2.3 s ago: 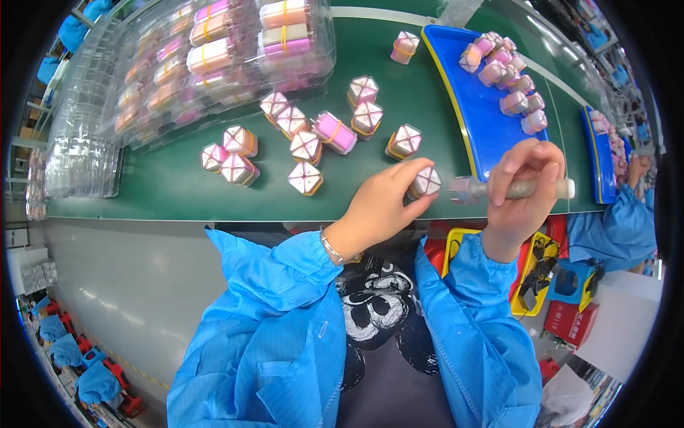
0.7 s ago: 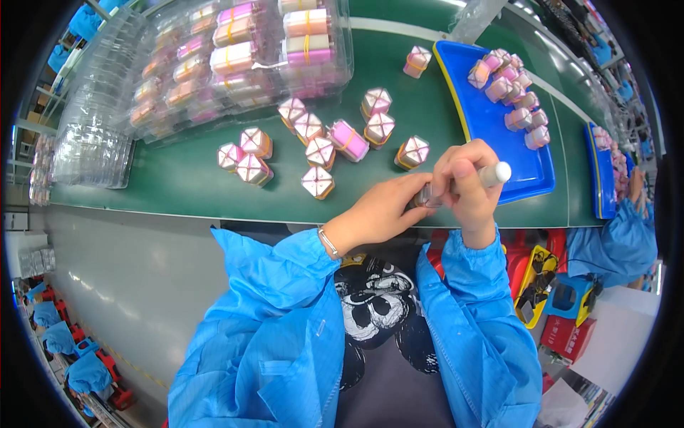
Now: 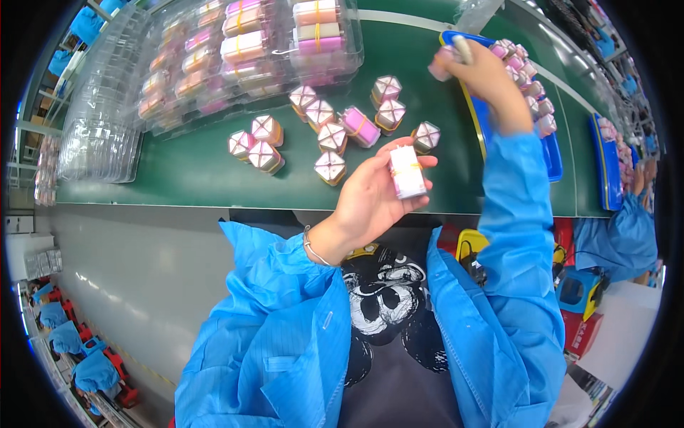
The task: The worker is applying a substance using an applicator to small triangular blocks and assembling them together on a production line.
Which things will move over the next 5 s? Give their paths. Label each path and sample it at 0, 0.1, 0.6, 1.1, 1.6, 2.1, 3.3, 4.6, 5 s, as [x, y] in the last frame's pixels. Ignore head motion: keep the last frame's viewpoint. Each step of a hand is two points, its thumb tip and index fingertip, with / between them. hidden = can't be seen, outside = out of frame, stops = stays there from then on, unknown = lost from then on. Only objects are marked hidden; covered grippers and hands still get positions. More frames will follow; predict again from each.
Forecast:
white-tipped applicator tool: [461, 49] [496, 94] [465, 190] [520, 184] [491, 174] [490, 177] [461, 182] [480, 163] [450, 138]
banded bundle of triangular blocks: [406, 172] [413, 166] [406, 154] [411, 152] [411, 152] [411, 152] [411, 152] [409, 164] [411, 160]
banded bundle of triangular blocks: [442, 64] [466, 103] [436, 189] [442, 186] [435, 189] [435, 190] [437, 200] [465, 148] [464, 150]
left hand: [382, 144]/[416, 141] [401, 154]/[407, 136] [418, 172]/[399, 137] [445, 204]/[442, 167] [442, 206]/[439, 172] [441, 206]/[441, 174] [450, 215]/[429, 174] [422, 181]/[404, 152] [423, 178]/[408, 150]
right hand: [437, 60]/[445, 58] [469, 105]/[472, 91] [452, 200]/[445, 159] [545, 159]/[530, 145] [476, 158]/[458, 155] [467, 160]/[454, 162] [434, 192]/[444, 185] [473, 162]/[473, 135] [429, 151]/[438, 118]

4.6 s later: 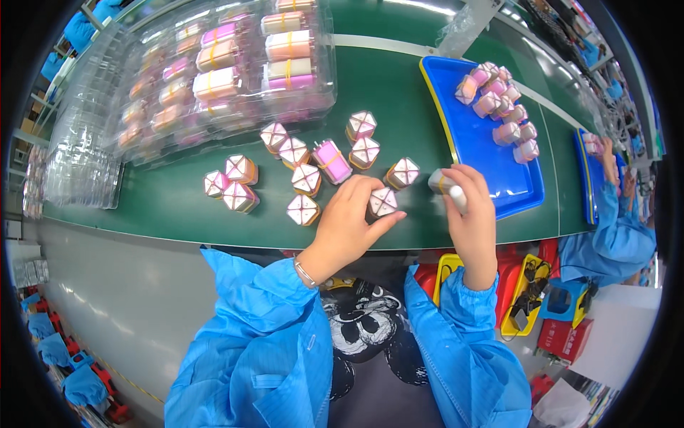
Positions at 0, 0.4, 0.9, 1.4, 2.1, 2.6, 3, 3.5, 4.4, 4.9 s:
white-tipped applicator tool: [456, 197] [426, 172] [467, 190] [457, 185] [424, 85] [390, 118] [362, 135] [420, 124] [408, 114] [402, 112]
banded bundle of triangular blocks: [383, 202] [385, 198] [171, 76] hidden hidden hidden hidden [159, 102] stops
banded bundle of triangular blocks: [441, 182] [440, 183] [438, 184] [428, 161] [280, 8] hidden hidden hidden hidden hidden
banded bundle of triangular blocks: [403, 173] [401, 170] [435, 162] [435, 133] outside [242, 11] hidden hidden hidden hidden
pair of banded block bundles: [362, 140] [362, 140] [362, 140] [362, 140] [362, 140] [362, 140] [360, 141] [384, 118] [156, 42] [171, 69]
left hand: [396, 216]/[378, 188] [398, 214]/[383, 185] [185, 95]/[173, 53] [184, 97]/[172, 65] [282, 29]/outside [243, 7]/outside [262, 26]/[263, 7] [378, 165]/[367, 75] [160, 66]/[164, 20] [167, 56]/[169, 38]
right hand: [449, 196]/[449, 169] [404, 186]/[413, 152] [441, 172]/[448, 147] [452, 147]/[442, 126] [400, 46]/[398, 36] [362, 148]/[355, 104] [355, 162]/[346, 123] [393, 144]/[382, 76] [377, 97]/[379, 76] [372, 100]/[368, 84]

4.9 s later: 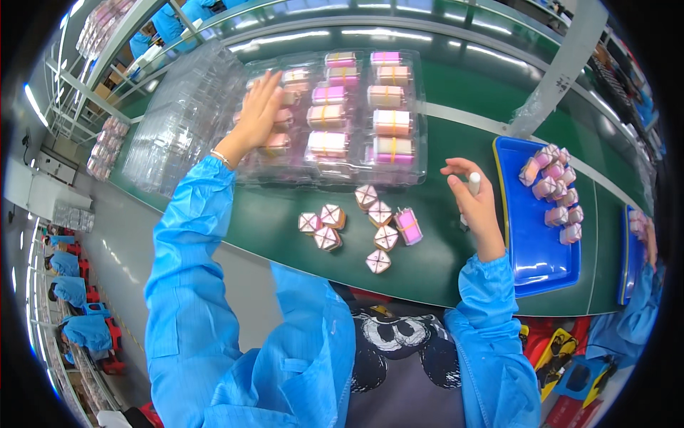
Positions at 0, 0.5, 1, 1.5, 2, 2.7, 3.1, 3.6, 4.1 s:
white-tipped applicator tool: [471, 193] [436, 219] [420, 234] [425, 233] stops
cluster of three banded block bundles: [323, 226] [325, 225] [347, 216] [242, 118] [301, 67] [285, 69] stops
left hand: [278, 96]/[279, 76] [344, 250]/[317, 196] [361, 233]/[351, 198] [266, 133]/[248, 95] [300, 87]/[317, 57] [275, 66]/[280, 59] [273, 62]/[276, 56] [284, 63]/[284, 55] [298, 60]/[303, 51]
right hand: [450, 178]/[449, 163] [414, 231]/[411, 196] [384, 249]/[386, 209] [392, 246]/[394, 213] [393, 244]/[396, 209] stops

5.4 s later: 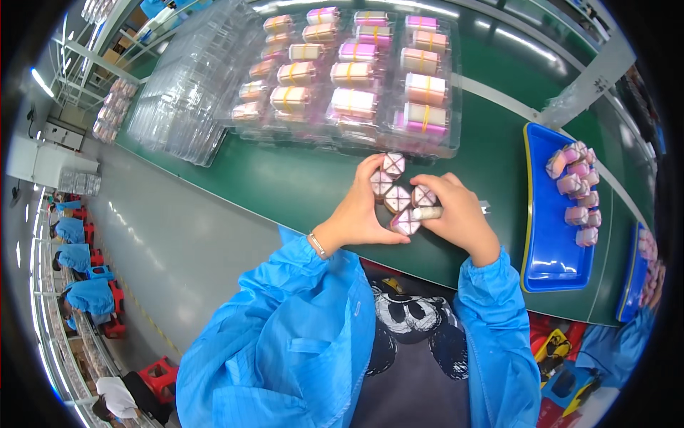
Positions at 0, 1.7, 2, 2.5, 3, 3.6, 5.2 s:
white-tipped applicator tool: [444, 212] [447, 208] [446, 208] [447, 209] [460, 202] [441, 203] [464, 185]
pink banded block bundle: [423, 197] [426, 196] [424, 198] [425, 198] [429, 197] [235, 105] [242, 97]
row of three banded block bundles: [395, 200] [266, 52] [270, 51] [263, 58] [261, 52] [261, 52] [256, 55]
left hand: [405, 240]/[384, 157] [247, 76]/[282, 39] [263, 82]/[287, 25] [259, 89]/[249, 60] [333, 120]/[328, 84] [242, 115]/[237, 80] [239, 55]/[257, 62]
right hand: [421, 218]/[416, 183] [425, 211]/[425, 180] [424, 211]/[424, 180] [425, 213]/[424, 181] [429, 205]/[442, 176] [423, 201]/[429, 182] [450, 87]/[451, 72]

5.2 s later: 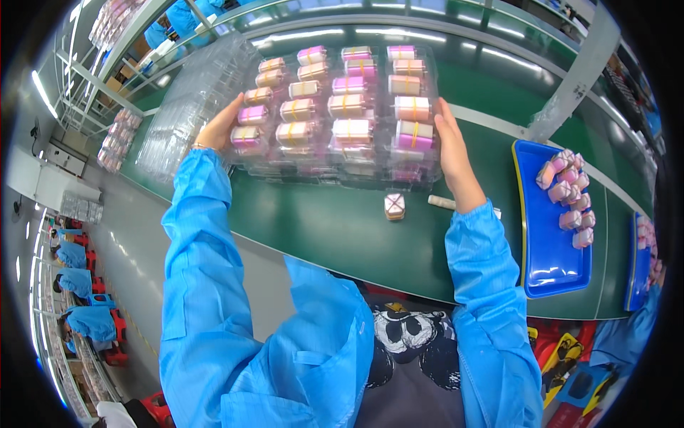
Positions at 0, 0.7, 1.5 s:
left hand: [243, 95]/[260, 102] [243, 85]/[265, 103] [154, 124]/[148, 125]
right hand: [438, 116]/[438, 101] [444, 111]/[439, 97] [452, 139]/[448, 129]

